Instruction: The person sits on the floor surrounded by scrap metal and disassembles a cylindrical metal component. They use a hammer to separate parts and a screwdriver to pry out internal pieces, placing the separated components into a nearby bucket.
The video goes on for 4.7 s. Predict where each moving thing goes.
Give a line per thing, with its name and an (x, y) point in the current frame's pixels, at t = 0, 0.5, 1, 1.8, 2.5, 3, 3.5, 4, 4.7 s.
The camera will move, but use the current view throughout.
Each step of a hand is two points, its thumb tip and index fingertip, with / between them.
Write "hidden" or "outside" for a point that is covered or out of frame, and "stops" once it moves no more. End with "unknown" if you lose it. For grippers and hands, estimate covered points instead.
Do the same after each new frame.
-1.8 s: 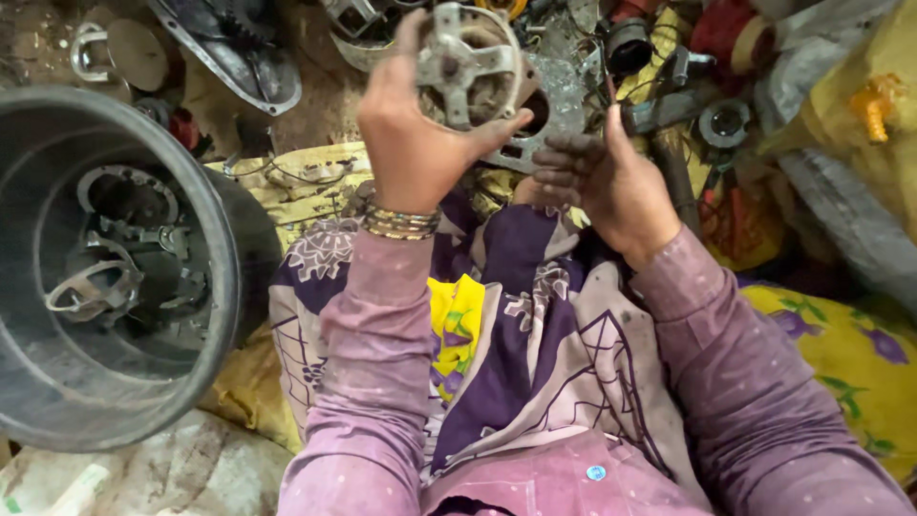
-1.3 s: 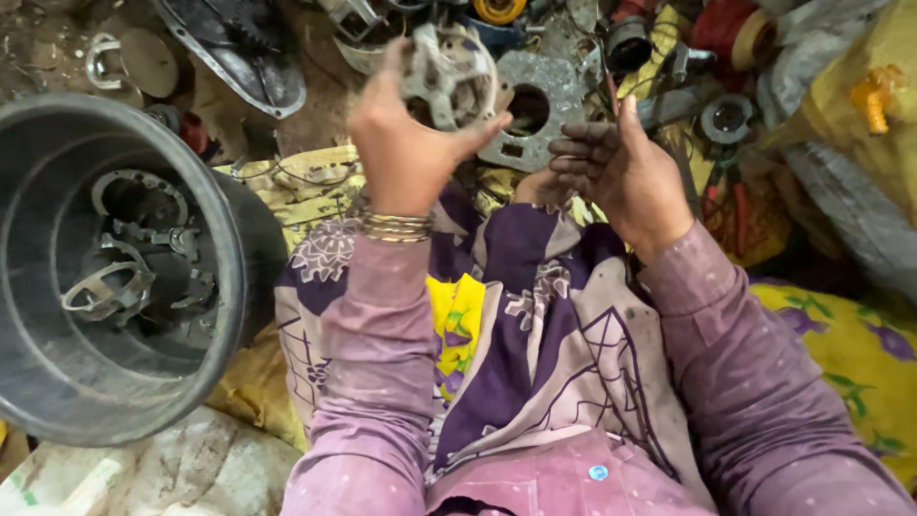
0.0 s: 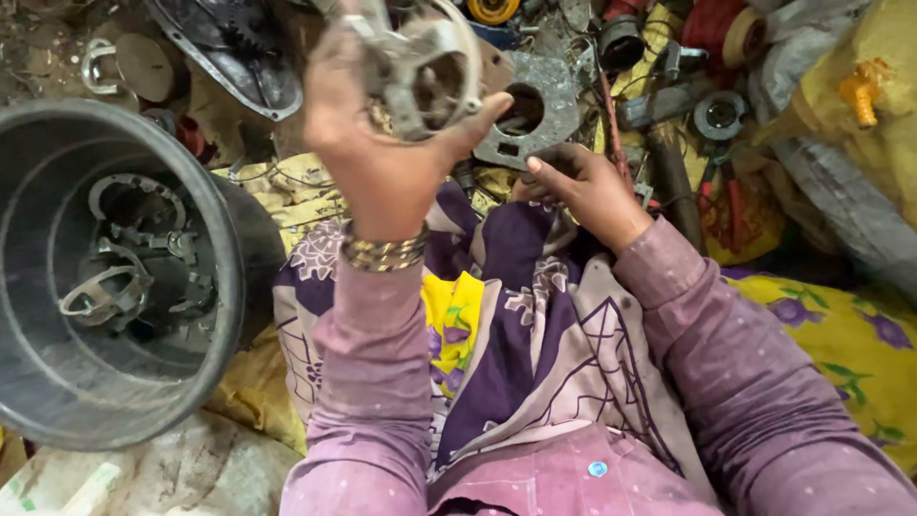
small electric motor with metal bracket: (427, 69) (421, 74) (437, 69) (442, 96) (444, 89) (443, 93) (402, 85) (434, 97) (507, 134)
left hand: (491, 116)/(386, 37) (492, 133)/(367, 39) (494, 126)/(386, 42) (498, 124)/(399, 40) (500, 146)/(410, 57) (497, 145)/(415, 70) (472, 139)/(363, 69) (460, 103)/(396, 55) (538, 190)/(478, 63)
right hand: (535, 166)/(531, 167) (538, 168)/(540, 163) (534, 164)/(539, 158) (534, 162)/(543, 149) (530, 166)/(540, 151) (530, 169)/(542, 151) (531, 170)/(545, 151) (531, 168)/(546, 147) (501, 196)/(536, 123)

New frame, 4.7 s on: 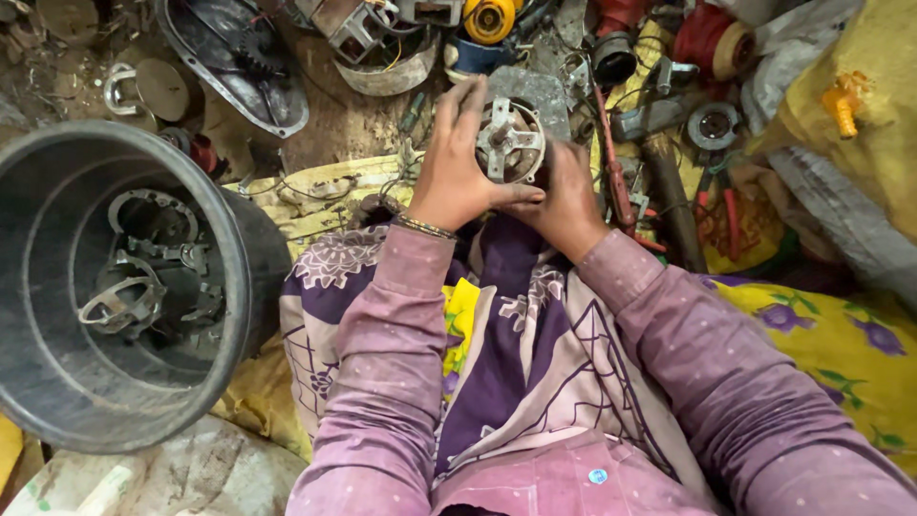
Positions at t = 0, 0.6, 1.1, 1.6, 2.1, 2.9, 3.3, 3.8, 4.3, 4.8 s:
small electric motor with metal bracket: (509, 142) (391, 119) (440, 129) (456, 149) (501, 176) (508, 177) (528, 161) (544, 139) (557, 133) (527, 115)
left hand: (540, 196)/(479, 74) (452, 154)/(328, 61) (435, 118)/(392, 67) (371, 94)/(439, 85) (478, 133)/(485, 106) (463, 119)/(495, 107) (516, 153)/(500, 97) (547, 164)/(517, 140) (563, 201)/(514, 104) (543, 158)/(486, 102)
right hand: (506, 204)/(537, 131) (533, 174)/(579, 95) (535, 178)/(571, 105) (539, 161)/(540, 129) (522, 226)/(525, 148) (529, 203)/(506, 171) (570, 164)/(534, 151) (587, 144)/(548, 134) (584, 135)/(530, 126) (542, 152)/(512, 174)

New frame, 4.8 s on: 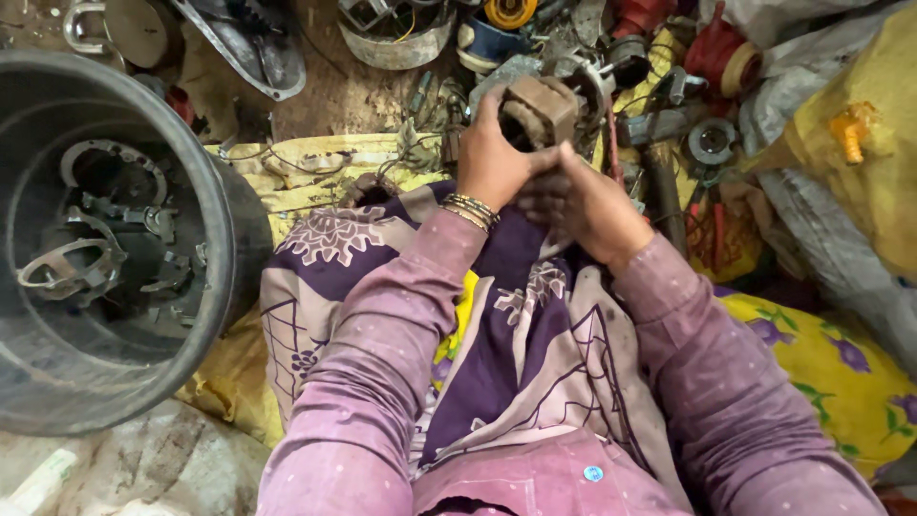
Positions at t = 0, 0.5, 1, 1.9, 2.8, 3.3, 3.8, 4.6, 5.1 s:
small electric motor with metal bracket: (547, 106) (548, 109) (544, 115) (544, 109) (547, 111) (548, 115) (534, 117) (534, 108) (520, 102)
hammer with wooden handle: (658, 151) (658, 151) (658, 151) (658, 151) (670, 135) (683, 104) (591, 128) (709, 116) (642, 103)
left hand: (559, 151)/(506, 88) (571, 150)/(493, 73) (563, 155)/(498, 90) (563, 153)/(498, 85) (567, 154)/(501, 90) (569, 156)/(497, 75) (558, 159)/(505, 90) (555, 157)/(494, 80) (527, 154)/(476, 95)
right hand: (565, 144)/(528, 164) (644, 215)/(688, 183) (660, 203)/(692, 190) (669, 183)/(693, 191) (656, 181)/(690, 173) (648, 164)/(662, 151) (596, 175)/(638, 168) (650, 180)/(673, 152) (628, 161)/(651, 161)

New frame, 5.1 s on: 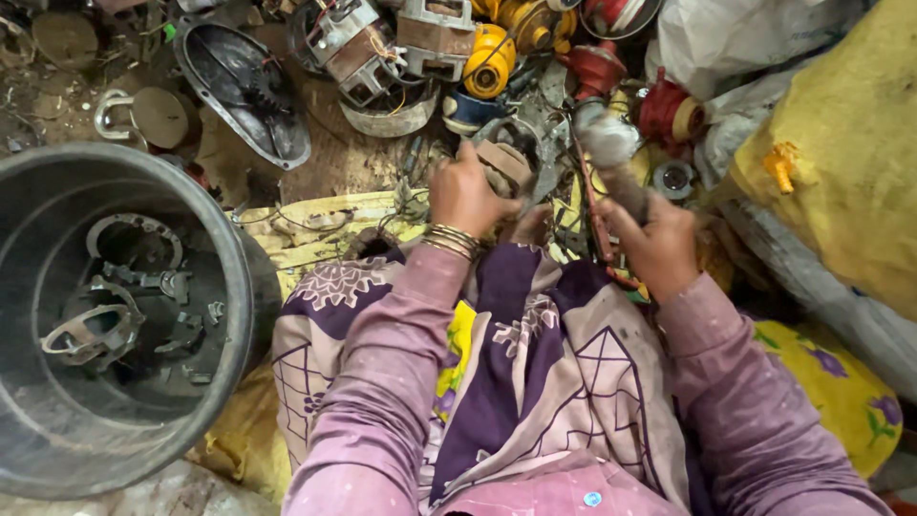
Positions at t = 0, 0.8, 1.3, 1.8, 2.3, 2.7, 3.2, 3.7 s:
small electric motor with metal bracket: (509, 161) (522, 148) (528, 151) (526, 166) (519, 163) (539, 167) (507, 157) (525, 170)
hammer with wooden handle: (613, 158) (609, 177) (578, 167) (578, 171) (571, 174) (670, 143) (570, 224) (569, 181)
left hand: (518, 204)/(471, 156) (537, 187)/(487, 130) (535, 184)/(501, 128) (515, 199)/(503, 146) (520, 201)/(499, 139) (525, 183)/(496, 182) (530, 186)/(476, 139) (516, 192)/(511, 145)
right hand: (607, 206)/(627, 205) (599, 223)/(616, 207) (582, 206)/(614, 202) (582, 210)/(614, 207) (576, 221)/(602, 229) (644, 189)/(648, 203) (580, 256)/(597, 234) (577, 220)/(608, 216)

